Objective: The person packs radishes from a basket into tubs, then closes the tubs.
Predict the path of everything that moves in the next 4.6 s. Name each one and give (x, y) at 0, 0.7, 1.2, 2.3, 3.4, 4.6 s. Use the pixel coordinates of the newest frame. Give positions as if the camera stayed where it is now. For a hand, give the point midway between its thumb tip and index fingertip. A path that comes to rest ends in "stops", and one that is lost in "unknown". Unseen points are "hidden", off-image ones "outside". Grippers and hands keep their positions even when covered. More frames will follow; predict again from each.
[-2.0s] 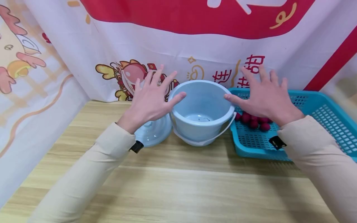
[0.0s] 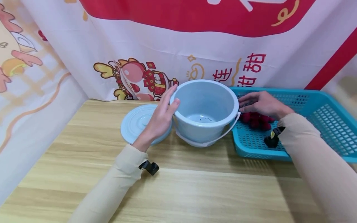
small red radish: hidden hidden hidden (239, 86) (207, 93) (207, 111)
right hand: (235, 106) (234, 112) (234, 111) (238, 82) (205, 93) (206, 96)

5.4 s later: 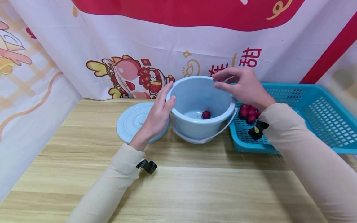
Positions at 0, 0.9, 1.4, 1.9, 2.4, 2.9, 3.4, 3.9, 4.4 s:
round red radish: (243, 113) (243, 113) (243, 113) (243, 113) (243, 113) (242, 114) (242, 115) (242, 115) (244, 102)
right hand: (211, 81) (238, 92) (240, 102) (240, 107) (239, 111) (238, 112) (237, 114) (237, 114) (240, 100)

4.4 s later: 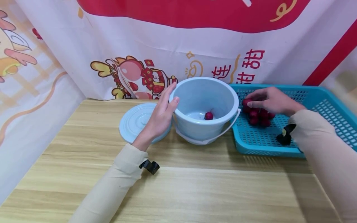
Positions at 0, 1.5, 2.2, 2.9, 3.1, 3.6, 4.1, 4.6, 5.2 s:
round red radish: (247, 103) (218, 77) (209, 86) (209, 90) (209, 91) hidden hidden hidden hidden
right hand: (242, 101) (214, 77) (206, 87) (206, 91) (206, 92) (207, 92) (207, 86) (228, 74) (252, 82)

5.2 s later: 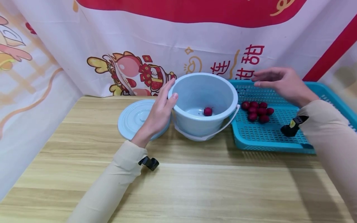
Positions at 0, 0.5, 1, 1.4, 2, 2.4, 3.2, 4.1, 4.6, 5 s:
small red radish: (270, 111) (270, 111) (270, 111) (270, 111) (269, 103) (263, 90) (231, 73) (210, 83) (210, 86) (210, 87)
right hand: (251, 79) (263, 94) (266, 103) (265, 108) (264, 101) (259, 88) (230, 70) (207, 83) (207, 86) (207, 87)

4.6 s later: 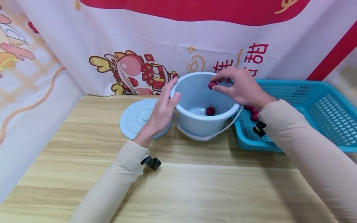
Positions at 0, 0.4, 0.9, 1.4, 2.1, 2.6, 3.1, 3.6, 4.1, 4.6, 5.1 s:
small red radish: (213, 85) (213, 86) (193, 113) hidden hidden hidden hidden hidden hidden hidden hidden
round red radish: (265, 111) (265, 111) (265, 111) (265, 111) (265, 111) (265, 111) (265, 111) (265, 111) (265, 111) (265, 108) (265, 104)
right hand: (210, 86) (210, 86) (210, 86) (218, 76) (253, 81) (262, 95) (263, 105) (262, 108) (262, 110) (262, 106) (263, 102)

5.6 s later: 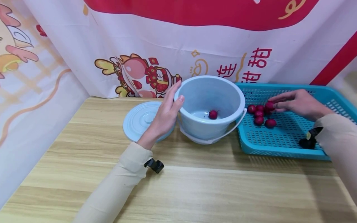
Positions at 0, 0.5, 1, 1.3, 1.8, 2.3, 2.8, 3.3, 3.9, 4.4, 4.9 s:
round red radish: (270, 106) (271, 101) (260, 81) (247, 73) (221, 79) (215, 86) (214, 90) (215, 91) (207, 117) hidden hidden
right hand: (266, 103) (267, 98) (260, 78) (247, 71) (219, 77) (212, 85) (211, 88) (211, 90) (212, 90) (223, 80) (251, 85)

